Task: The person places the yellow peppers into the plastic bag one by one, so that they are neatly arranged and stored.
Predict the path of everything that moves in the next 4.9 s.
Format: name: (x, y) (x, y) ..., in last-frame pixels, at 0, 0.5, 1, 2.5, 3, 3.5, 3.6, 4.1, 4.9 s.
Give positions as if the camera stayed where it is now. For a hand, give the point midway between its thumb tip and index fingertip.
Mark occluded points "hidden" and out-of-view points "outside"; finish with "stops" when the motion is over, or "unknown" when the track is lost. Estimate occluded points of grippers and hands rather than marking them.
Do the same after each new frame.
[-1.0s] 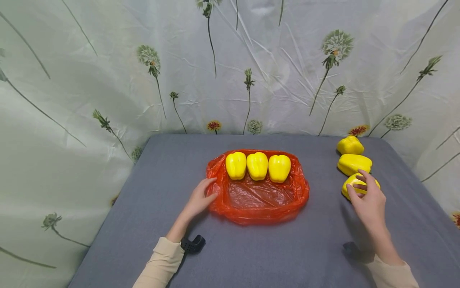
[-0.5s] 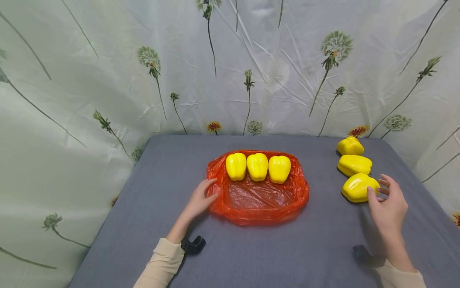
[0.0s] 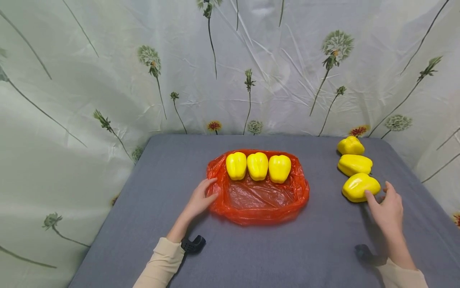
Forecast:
yellow bell pepper: (361, 188) (358, 186) (354, 183) (347, 180) (343, 177) (337, 176) (336, 176) (328, 174) (308, 175)
right hand: (381, 188) (371, 184) (364, 182) (355, 178) (350, 175) (345, 173) (343, 173) (336, 172) (314, 174)

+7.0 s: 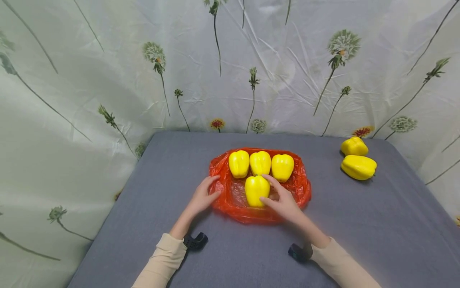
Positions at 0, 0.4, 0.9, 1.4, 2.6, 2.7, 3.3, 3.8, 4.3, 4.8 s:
yellow bell pepper: (257, 191) (248, 191) (245, 191) (241, 192) stops
right hand: (259, 188) (250, 186) (246, 187) (243, 188) (265, 181) (273, 179) (315, 168) (339, 167) (360, 171) (369, 174)

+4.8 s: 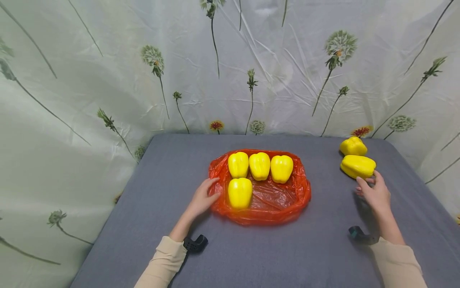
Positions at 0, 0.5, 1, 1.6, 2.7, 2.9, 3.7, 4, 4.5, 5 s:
yellow bell pepper: (358, 166) (355, 164) (352, 160) (351, 160) (349, 164) (347, 164) (334, 161) (328, 161) (317, 162) (305, 167)
right hand: (368, 174) (366, 167) (362, 159) (361, 157) (359, 161) (357, 162) (342, 160) (335, 160) (325, 161) (312, 165)

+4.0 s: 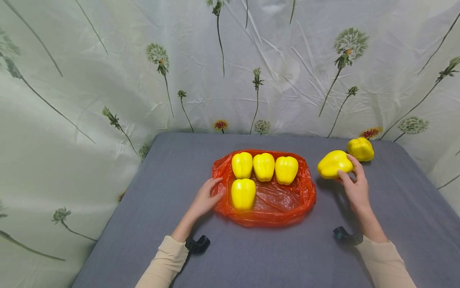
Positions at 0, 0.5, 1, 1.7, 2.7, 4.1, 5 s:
yellow bell pepper: (335, 164) (324, 165) (311, 170) (295, 179) (272, 193) (267, 193) (267, 194)
right hand: (342, 163) (331, 163) (318, 167) (301, 176) (274, 189) (271, 187) (307, 180)

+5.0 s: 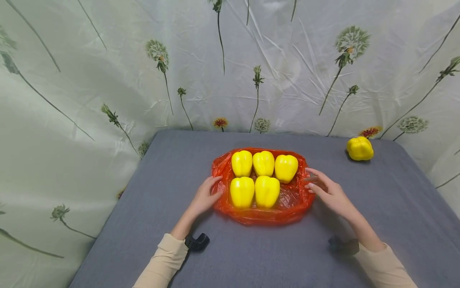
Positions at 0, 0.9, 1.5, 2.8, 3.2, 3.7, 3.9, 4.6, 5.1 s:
yellow bell pepper: (360, 148) (360, 148) (359, 149) (359, 153) (361, 158) (361, 158) (361, 158) (356, 158) (352, 160)
right hand: (306, 178) (350, 147) (370, 132) (365, 141) (370, 149) (374, 153) (372, 152) (363, 153) (358, 155)

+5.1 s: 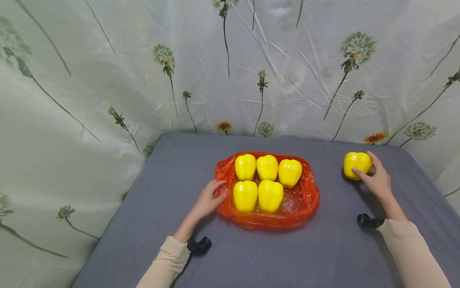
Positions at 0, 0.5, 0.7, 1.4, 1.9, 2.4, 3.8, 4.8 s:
yellow bell pepper: (357, 166) (353, 165) (352, 166) (338, 170) (326, 178) (309, 186) (294, 201) hidden
right hand: (363, 160) (360, 161) (359, 162) (346, 167) (333, 174) (314, 183) (296, 197) unknown

